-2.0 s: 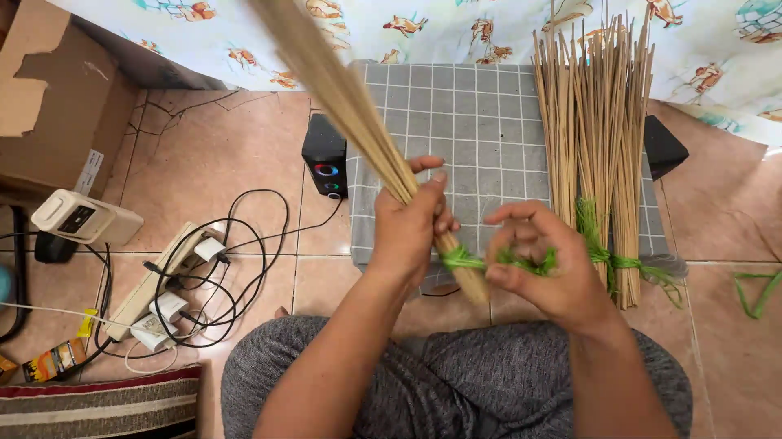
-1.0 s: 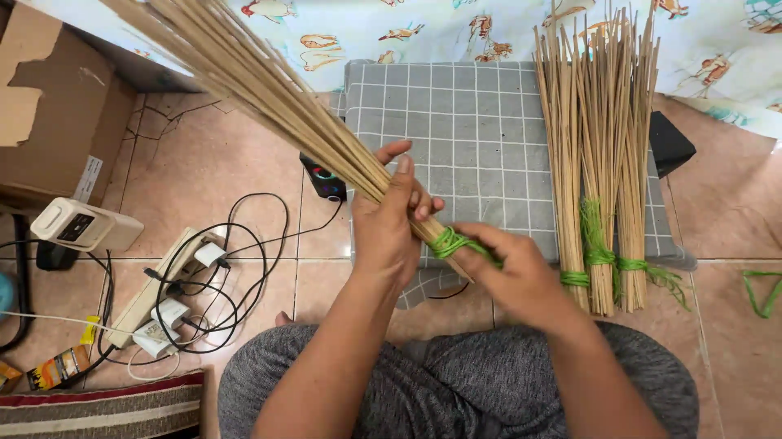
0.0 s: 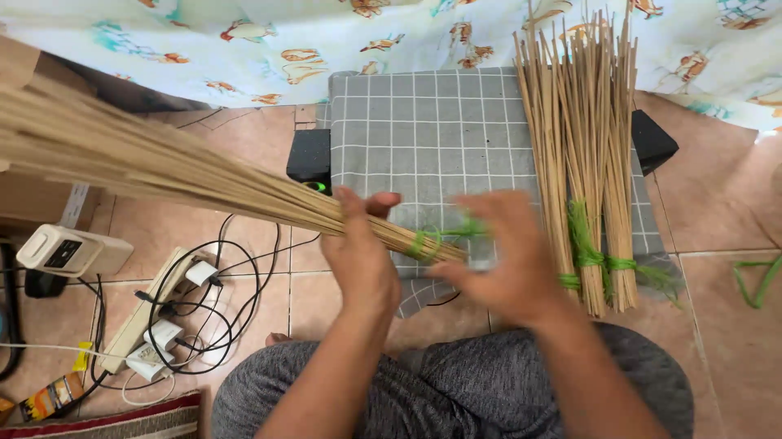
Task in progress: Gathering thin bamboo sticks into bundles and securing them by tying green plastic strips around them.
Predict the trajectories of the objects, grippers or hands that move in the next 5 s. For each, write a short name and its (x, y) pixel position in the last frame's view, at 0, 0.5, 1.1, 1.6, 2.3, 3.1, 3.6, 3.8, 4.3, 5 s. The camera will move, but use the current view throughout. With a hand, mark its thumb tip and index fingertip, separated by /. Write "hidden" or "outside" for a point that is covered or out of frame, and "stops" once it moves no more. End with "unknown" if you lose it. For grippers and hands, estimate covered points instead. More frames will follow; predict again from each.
bundle of thin bamboo sticks: (232, 185) (177, 229) (372, 167) (413, 173) (397, 170) (385, 151) stops
bundle of thin bamboo sticks: (617, 171) (617, 171) (617, 171) (617, 171) (617, 171) (617, 171) (678, 182) (758, 209) (477, 218) (330, 151)
green plastic strip: (434, 241) (504, 195) (483, 168) stops
green plastic strip: (624, 265) (624, 265) (624, 265) (624, 265) (624, 265) (696, 272) (726, 275) outside (595, 384) (433, 288)
left hand: (333, 184)/(359, 193) (221, 189)/(268, 205) (438, 211)/(448, 222) (437, 206)/(400, 186) (402, 210)/(381, 189) (440, 213)/(416, 172) (467, 241)/(448, 193) (468, 241)/(447, 193) (505, 296)/(508, 238) (427, 203)/(422, 160)
right hand: (440, 262)/(463, 206) (494, 193)/(492, 176) (459, 283)/(496, 207) (420, 272)/(435, 228) (430, 259)/(437, 225) (618, 233)/(630, 220) (696, 262)/(702, 251) (764, 305)/outside (603, 360)/(588, 318) (457, 294)/(449, 238)

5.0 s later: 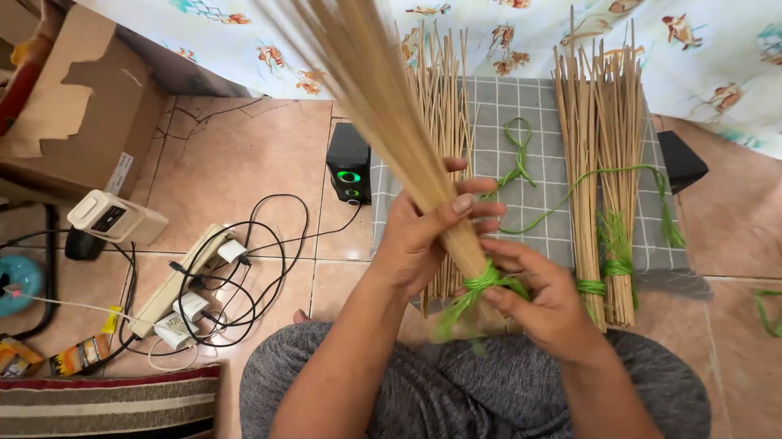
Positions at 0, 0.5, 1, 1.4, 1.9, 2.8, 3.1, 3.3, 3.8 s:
bundle of thin bamboo sticks: (403, 144) (372, 126) (355, 131) (391, 134) (355, 131) (345, 149) (260, 167) (308, 146) (455, 158)
green plastic strip: (481, 284) (463, 265) (451, 256) (493, 266) (440, 252) (481, 267) (575, 215) (568, 179) (551, 193)
left hand: (467, 206)/(462, 166) (443, 183)/(444, 167) (426, 166)/(418, 163) (451, 187)/(448, 172) (416, 174)/(408, 150) (429, 182)/(417, 165) (349, 164)/(329, 156) (416, 183)/(401, 172) (471, 207)/(444, 182)
right hand: (482, 299)/(478, 244) (481, 276)/(479, 265) (473, 281)/(464, 256) (505, 262)/(507, 250) (495, 374)/(475, 368) (459, 276)/(461, 251) (548, 211)/(554, 205) (542, 177)/(585, 144) (462, 276)/(472, 228)

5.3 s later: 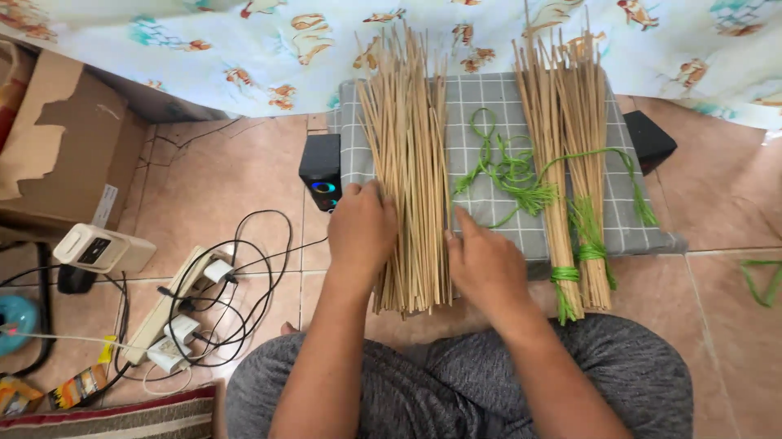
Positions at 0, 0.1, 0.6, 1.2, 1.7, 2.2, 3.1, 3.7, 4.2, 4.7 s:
bundle of thin bamboo sticks: (585, 171) (585, 171) (588, 178) (670, 142) (616, 165) (577, 172) (388, 151) (377, 146) (367, 151) (351, 150)
green plastic strip: (591, 250) (591, 250) (580, 246) (671, 254) (643, 263) (603, 306) (469, 287) (451, 265) (442, 278) (442, 272)
left hand: (387, 202)/(375, 189) (394, 202)/(375, 187) (401, 202)/(384, 179) (431, 206)/(418, 188) (438, 207)/(419, 176) (485, 220)/(479, 207) (429, 200)/(441, 158) (434, 196)/(414, 161) (426, 192)/(418, 178) (418, 190)/(407, 183)
right hand: (455, 238)/(459, 213) (492, 231)/(497, 207) (588, 244)/(621, 196) (651, 250)/(711, 189) (653, 246)/(646, 203) (609, 297)/(623, 215) (488, 274)/(455, 238) (475, 273)/(468, 258) (469, 288)/(462, 275) (466, 286)/(459, 278)

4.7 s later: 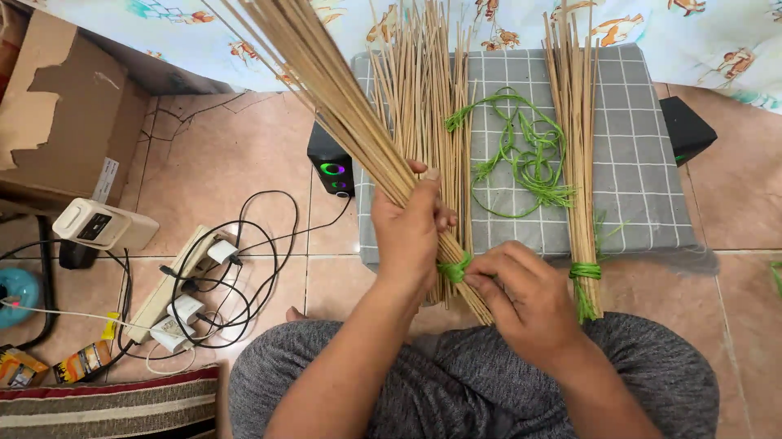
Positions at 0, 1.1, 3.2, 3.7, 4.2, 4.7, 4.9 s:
bundle of thin bamboo sticks: (364, 134) (333, 128) (252, 165) (271, 167) (210, 187) (250, 138) (325, 128)
green plastic strip: (456, 267) (465, 265) (469, 244) (500, 253) (554, 221) (753, 123) (716, 80)
left hand: (432, 178)/(420, 171) (410, 167)/(402, 155) (325, 153)/(337, 167) (350, 162)/(349, 164) (244, 159)/(261, 171) (339, 153)/(338, 153) (406, 166)/(400, 164)
right hand: (478, 281)/(471, 272) (480, 270)/(469, 224) (624, 251)/(602, 224) (482, 284)/(475, 245) (601, 234)/(581, 240) outside (766, 45)/(760, 54)

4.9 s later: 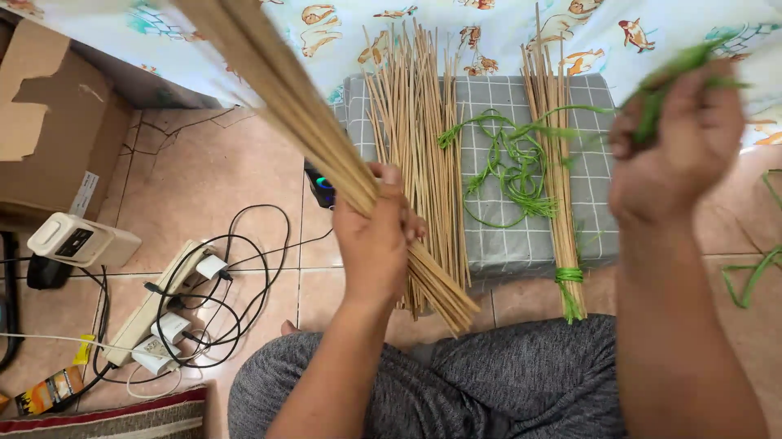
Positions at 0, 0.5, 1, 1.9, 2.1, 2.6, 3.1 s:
bundle of thin bamboo sticks: (320, 140) (384, 159) (389, 158) (403, 172) stops
green plastic strip: (654, 104) (565, 199) stops
left hand: (392, 177)/(386, 175) (436, 206)/(434, 210) (412, 196)/(404, 186) (379, 181)/(352, 154) (383, 180)/(358, 152) (399, 181)/(373, 155) (400, 175)/(375, 152)
right hand: (687, 76)/(684, 83) (498, 240)/(523, 195) (413, 293)/(433, 224) (448, 267)/(461, 221) (442, 267)/(454, 223) (437, 263)/(442, 224) (430, 268)/(429, 233)

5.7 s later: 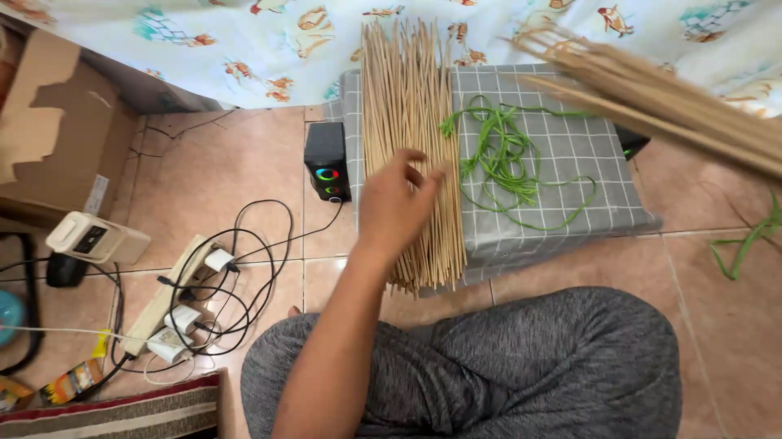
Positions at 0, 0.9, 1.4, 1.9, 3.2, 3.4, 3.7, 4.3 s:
bundle of thin bamboo sticks: (684, 112) (302, 134) (302, 139) (304, 139) (321, 129) (320, 129) (324, 131) (295, 133)
green plastic strip: hidden (473, 233) (473, 227) (463, 230) (435, 244) (436, 243) (437, 249) (434, 233)
left hand: (445, 172)/(423, 158) (404, 158)/(396, 130) (378, 141)/(390, 147) (362, 138)/(372, 146) (399, 146)/(398, 138) (401, 147)/(399, 141) (401, 148)/(398, 145) (362, 139)/(361, 128)
right hand: (723, 367)/(742, 322) (471, 255)/(478, 194) (468, 234)/(464, 212) (463, 273)/(446, 249) (459, 245)/(458, 243) (452, 243)/(450, 243) (458, 242)/(450, 242) (544, 204)/(522, 206)

